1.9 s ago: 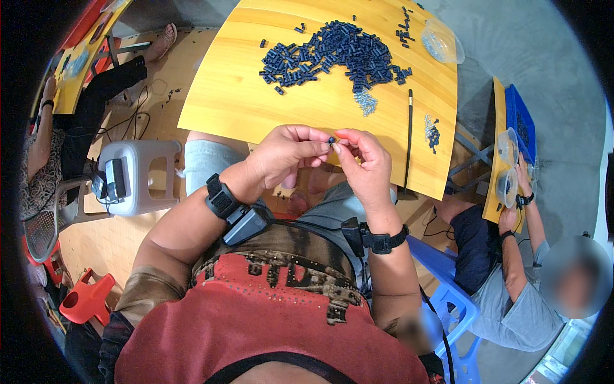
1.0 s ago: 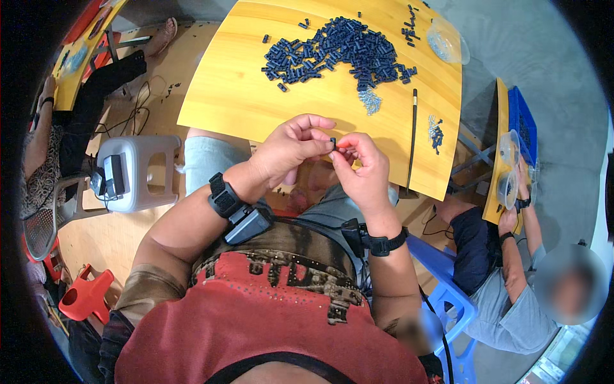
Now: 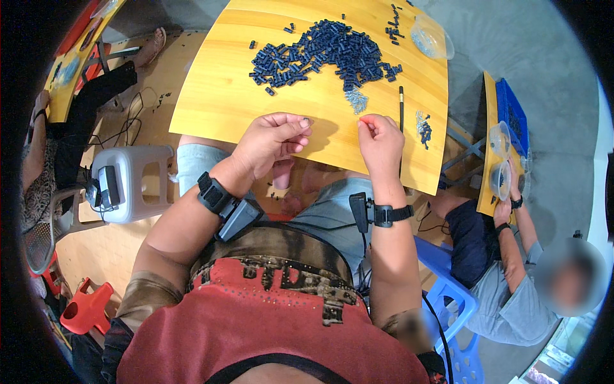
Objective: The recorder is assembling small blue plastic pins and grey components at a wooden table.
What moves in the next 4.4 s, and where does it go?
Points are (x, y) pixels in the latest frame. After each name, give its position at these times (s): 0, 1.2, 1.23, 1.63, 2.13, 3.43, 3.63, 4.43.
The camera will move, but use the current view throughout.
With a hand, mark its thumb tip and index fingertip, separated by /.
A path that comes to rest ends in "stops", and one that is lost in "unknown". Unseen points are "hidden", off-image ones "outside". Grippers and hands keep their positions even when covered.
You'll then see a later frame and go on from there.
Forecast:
small dark blue plastic part: (307, 120) (307, 124) (307, 125) (309, 129) (310, 132) (323, 160) (323, 157) (324, 146)
tiny grey metal component: hidden hidden hidden hidden (357, 134) hidden hidden (327, 146)
left hand: (302, 124)/(306, 127) (305, 126)/(308, 130) (305, 127)/(308, 130) (304, 134)/(309, 133) (307, 138)/(310, 137) (316, 166)/(315, 163) (317, 169)/(319, 162) (320, 152)/(320, 152)
right hand: (361, 126)/(363, 124) (358, 140)/(362, 137) (357, 140)/(361, 137) (359, 137)/(361, 136) (363, 141)/(364, 136) (333, 167)/(335, 161) (329, 168)/(332, 162) (332, 149)/(336, 146)

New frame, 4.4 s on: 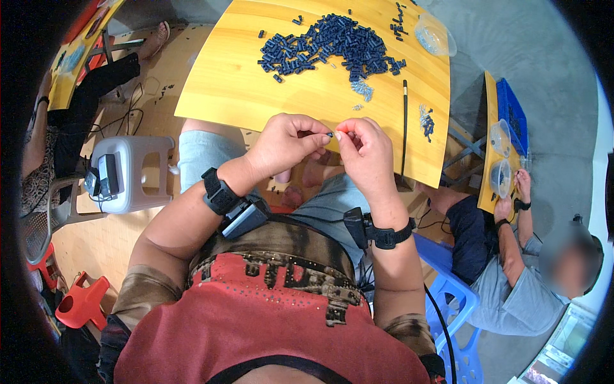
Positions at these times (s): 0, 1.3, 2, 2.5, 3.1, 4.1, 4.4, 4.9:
small dark blue plastic part: (330, 134) hidden (322, 107) (317, 106) (317, 108) (325, 135) (316, 119) (313, 117)
small dark blue plastic pin: hidden hidden hidden hidden (370, 79) (333, 87) stops
tiny grey metal component: (333, 134) hidden hidden hidden hidden (328, 136) (319, 121) (315, 119)
left hand: (326, 140)/(326, 140) (329, 129)/(329, 136) (317, 108)/(319, 112) (314, 109)/(315, 111) (313, 109)/(316, 112) (317, 139)/(320, 139) (312, 123)/(314, 124) (311, 120)/(312, 123)
right hand: (339, 137)/(342, 134) (332, 141)/(337, 129) (366, 114)/(369, 107) (363, 79)/(368, 76) (370, 77)/(372, 79) (355, 137)/(360, 134) (350, 137)/(353, 134) (337, 89)/(341, 86)

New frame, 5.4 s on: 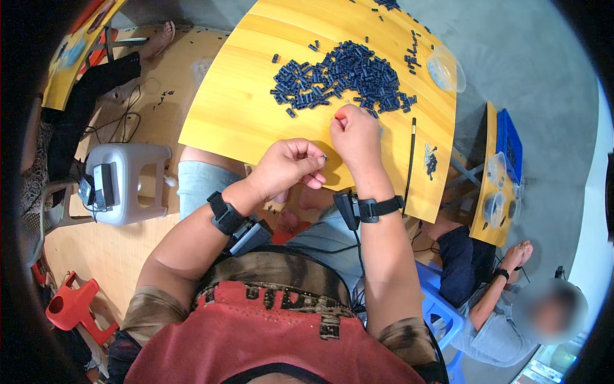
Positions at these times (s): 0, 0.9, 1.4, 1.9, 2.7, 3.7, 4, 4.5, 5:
small dark blue plastic part: (323, 157) (339, 190) (340, 201) (343, 213) (333, 204) (327, 194) (327, 197) (323, 195) (325, 188)
small dark blue plastic pin: (341, 134) (339, 178) (341, 186) (344, 193) (336, 184) (328, 175) stops
left hand: (321, 159)/(322, 163) (334, 196)/(334, 194) (334, 209)/(334, 206) (339, 220)/(337, 215) (327, 212)/(326, 210) (318, 200)/(320, 201) (321, 199)/(325, 202) (321, 196)/(326, 199) (322, 186)/(327, 190)
right hand: (338, 121)/(340, 118) (352, 196)/(353, 188) (352, 207)/(353, 199) (352, 217)/(354, 212) (342, 208)/(342, 203) (324, 210)/(329, 192) (320, 213)/(329, 196) (321, 205)/(323, 192) (325, 195)/(333, 187)

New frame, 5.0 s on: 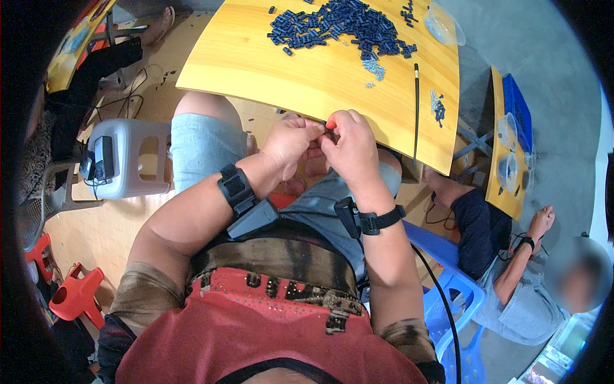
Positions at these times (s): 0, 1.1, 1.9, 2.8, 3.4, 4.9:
small dark blue plastic part: (325, 129) (335, 139) hidden hidden hidden hidden
small dark blue plastic pin: (328, 130) (337, 140) hidden hidden hidden hidden
left hand: (323, 127)/(328, 131) (326, 134)/(331, 142) (336, 144)/(338, 150) (288, 68)/(294, 71) (304, 78)/(310, 85) (325, 93)/(333, 93)
right hand: (327, 137)/(334, 127) (333, 147)/(336, 135) (440, 180)/(445, 178) (356, 77)/(357, 75) (357, 48)/(358, 46) (345, 100)/(347, 97)

